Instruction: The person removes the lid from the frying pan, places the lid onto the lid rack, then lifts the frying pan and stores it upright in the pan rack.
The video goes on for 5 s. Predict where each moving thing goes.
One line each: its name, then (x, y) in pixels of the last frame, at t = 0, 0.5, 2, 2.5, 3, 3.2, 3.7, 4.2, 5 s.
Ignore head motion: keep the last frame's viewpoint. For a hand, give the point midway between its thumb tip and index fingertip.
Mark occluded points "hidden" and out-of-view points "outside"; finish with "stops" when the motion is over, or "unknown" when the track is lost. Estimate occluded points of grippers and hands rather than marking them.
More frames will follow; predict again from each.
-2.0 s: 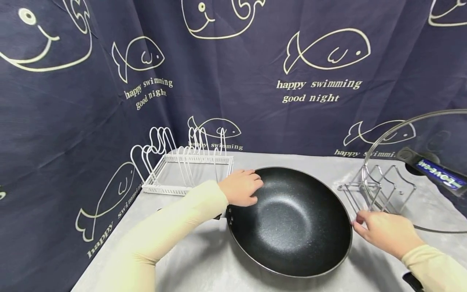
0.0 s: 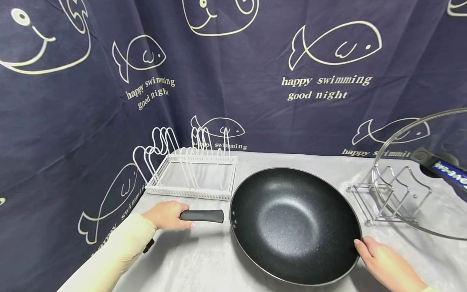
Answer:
black frying pan: (293, 226) (292, 223) (291, 204) (292, 190) (290, 189) (289, 187) (289, 183) (289, 182) (288, 179)
left hand: (191, 224) (192, 227) (203, 222) (213, 212) (218, 226) (220, 231) (232, 240) (243, 246) (266, 253)
right hand: (365, 246) (364, 237) (351, 231) unknown

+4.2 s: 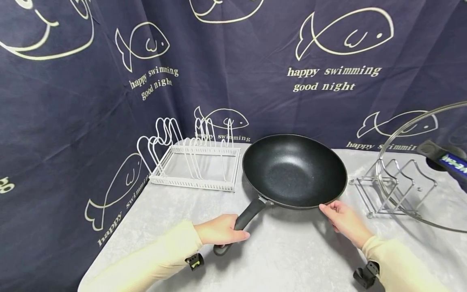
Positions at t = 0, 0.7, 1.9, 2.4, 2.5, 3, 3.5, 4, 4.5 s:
left hand: (247, 236) (269, 243) (298, 249) (297, 234) (297, 232) (299, 227) (302, 229) (302, 227) (300, 220)
right hand: (329, 211) (327, 206) (316, 225) (300, 257) (299, 259) (290, 266) (282, 259) (280, 254) (278, 251)

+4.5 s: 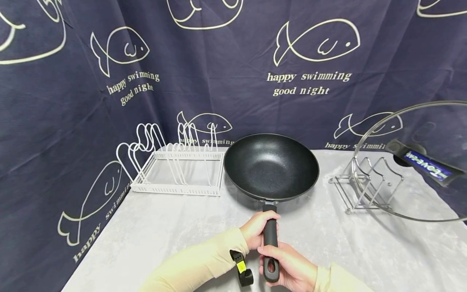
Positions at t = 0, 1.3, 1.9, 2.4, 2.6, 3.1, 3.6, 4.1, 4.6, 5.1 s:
right hand: (264, 252) (264, 251) (267, 254) (266, 253) (267, 254) (269, 255) (269, 255) (271, 258) stops

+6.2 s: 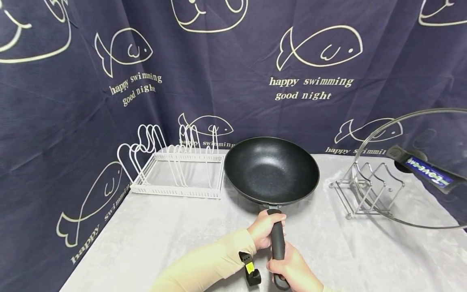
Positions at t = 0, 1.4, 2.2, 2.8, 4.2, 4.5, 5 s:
black frying pan: (271, 174) (271, 175) (271, 173) (271, 169) (271, 166) (270, 163) (274, 153)
right hand: (274, 261) (275, 265) (277, 272) (273, 261) (270, 261) (270, 260) (270, 257)

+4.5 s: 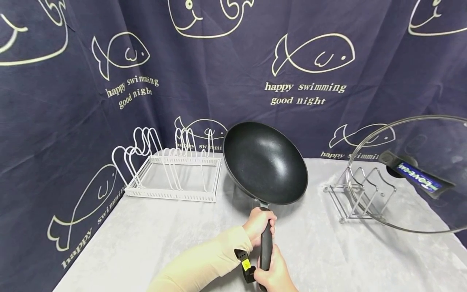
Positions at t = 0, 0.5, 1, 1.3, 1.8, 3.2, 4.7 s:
black frying pan: (265, 166) (268, 157) (264, 149) (260, 146) (250, 141) (251, 125) (237, 102)
left hand: (279, 219) (282, 214) (280, 214) (277, 215) (274, 214) (270, 206) (268, 195)
right hand: (264, 264) (263, 261) (261, 261) (258, 263) (261, 259) (255, 252) (259, 247)

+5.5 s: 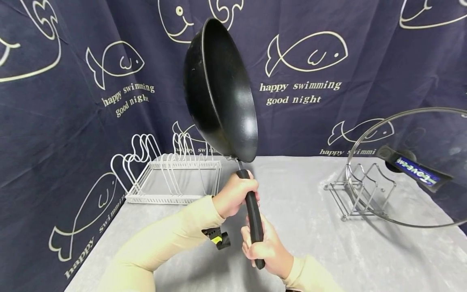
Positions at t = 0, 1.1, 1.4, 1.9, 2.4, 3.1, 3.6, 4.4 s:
black frying pan: (220, 94) (222, 88) (229, 82) (238, 80) (232, 81) (210, 84) (195, 96) (184, 105)
left hand: (259, 188) (248, 182) (248, 183) (243, 182) (236, 183) (217, 188) (211, 194) (205, 197)
right hand: (253, 239) (234, 229) (233, 230) (229, 231) (221, 234) (200, 240) (199, 245) (191, 250)

